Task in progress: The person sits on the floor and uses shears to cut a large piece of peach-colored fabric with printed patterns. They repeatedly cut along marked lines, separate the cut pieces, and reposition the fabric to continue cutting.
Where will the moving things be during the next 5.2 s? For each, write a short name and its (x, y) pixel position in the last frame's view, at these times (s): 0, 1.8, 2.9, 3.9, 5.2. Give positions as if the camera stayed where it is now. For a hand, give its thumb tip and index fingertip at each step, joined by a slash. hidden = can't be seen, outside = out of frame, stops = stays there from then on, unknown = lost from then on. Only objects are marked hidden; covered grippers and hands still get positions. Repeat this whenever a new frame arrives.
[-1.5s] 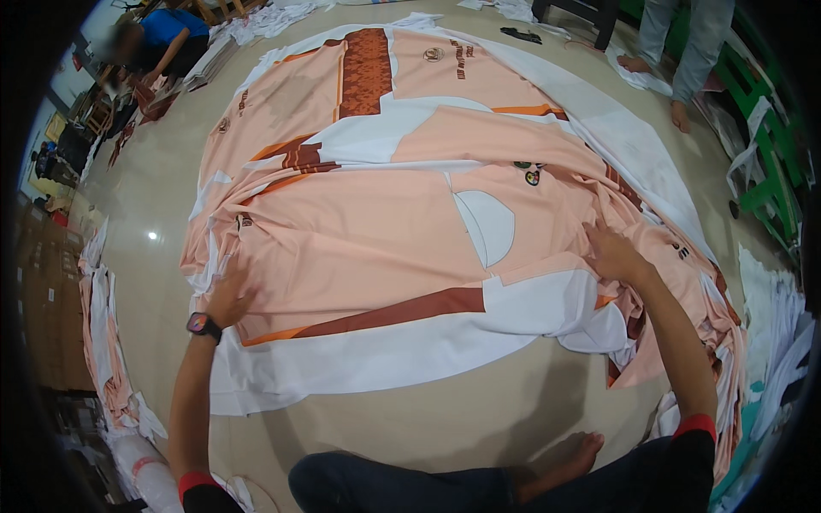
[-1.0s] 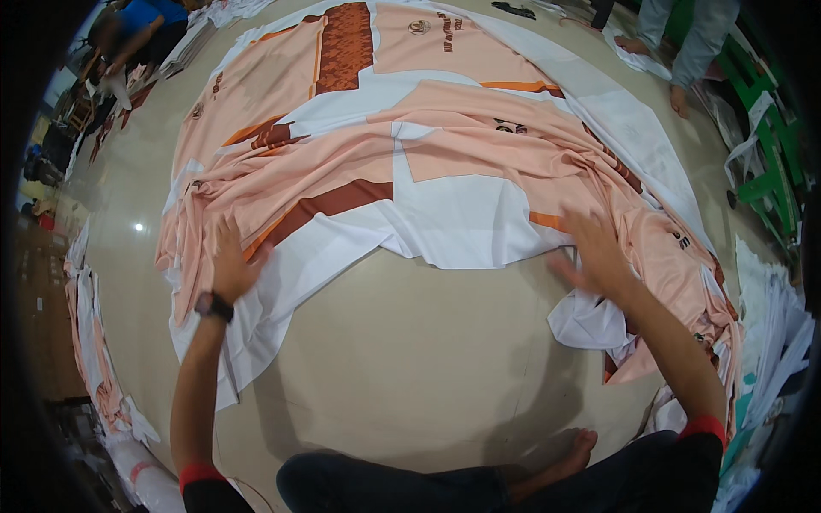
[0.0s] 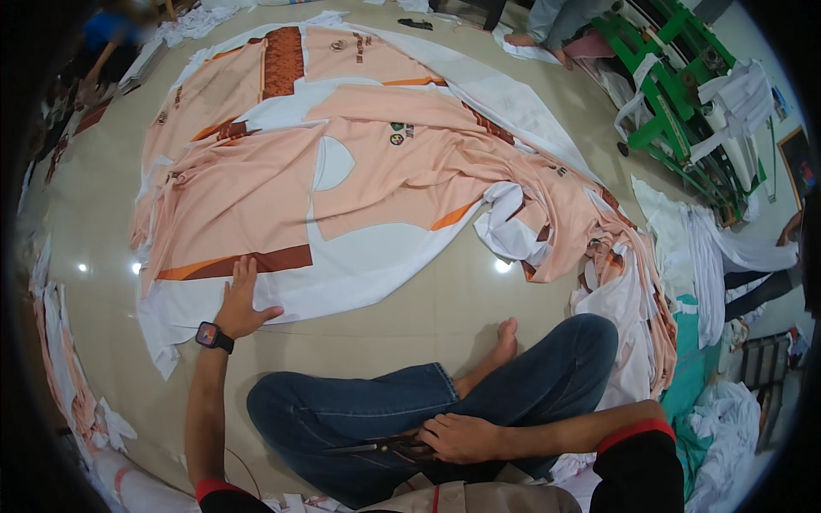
peach and white printed fabric: (366, 173) (319, 192) (318, 205) (317, 205) (321, 216)
black-handled shears: (395, 445) (428, 344) (411, 289) (390, 243) (422, 345)
left hand: (279, 316)/(250, 259) (388, 309)/(388, 305) (385, 306)/(385, 300) (384, 300)/(383, 295) (374, 324)/(376, 320)
right hand: (439, 448)/(427, 435) (427, 343)/(429, 362) (403, 294)/(415, 311) (382, 252)/(399, 263) (417, 346)/(429, 365)

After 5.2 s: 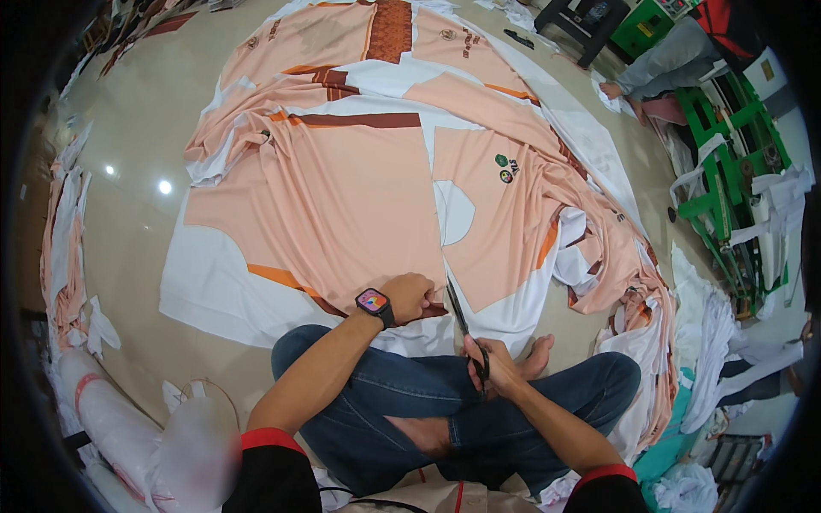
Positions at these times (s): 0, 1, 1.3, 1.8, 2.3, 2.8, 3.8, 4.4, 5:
peach and white printed fabric: (404, 186) (401, 191) (401, 191) (400, 192) (398, 186) (398, 186) (393, 163) stops
black-handled shears: (468, 337) (455, 294) (454, 287) (448, 263) (443, 244) (442, 228) (435, 184) (430, 159) (456, 167)
left hand: (424, 305)/(426, 302) (428, 283)/(417, 234) unknown
right hand: (466, 336)/(466, 359) (447, 301)/(452, 319) (447, 294)/(450, 311) (443, 268)/(446, 291) (436, 241)/(442, 267) (435, 223)/(441, 250) (429, 179)/(436, 206) (422, 155)/(432, 178) (448, 190)/(463, 189)

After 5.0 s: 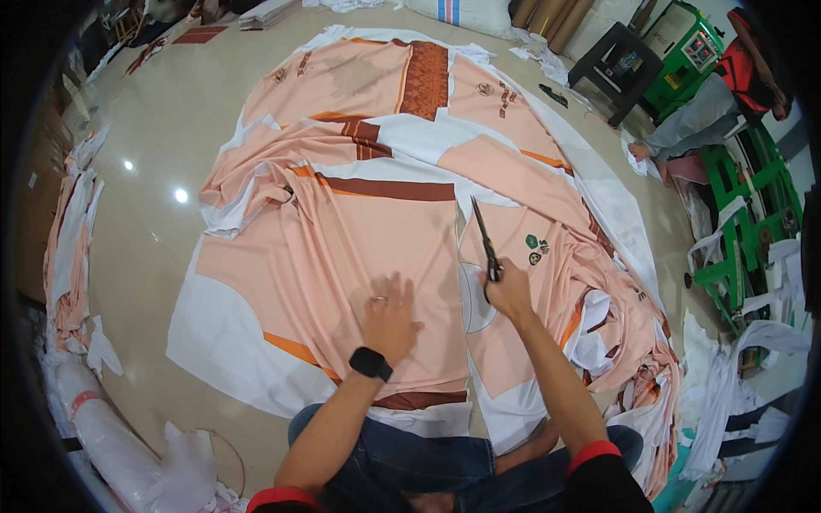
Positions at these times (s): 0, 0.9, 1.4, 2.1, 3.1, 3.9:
peach and white printed fabric: (423, 233) (447, 258) (442, 264) hidden (433, 247) (436, 285)
black-handled shears: (488, 248) (494, 384) (480, 366) (473, 314) (504, 282) (547, 381)
left hand: (424, 334)/(408, 288) (452, 345)/(438, 296) (451, 355)/(439, 299) unknown
right hand: (478, 272)/(493, 271) (491, 401)/(491, 406) (474, 375)/(472, 391) (469, 315)/(469, 338) (492, 310)/(511, 302) (544, 405)/(561, 380)

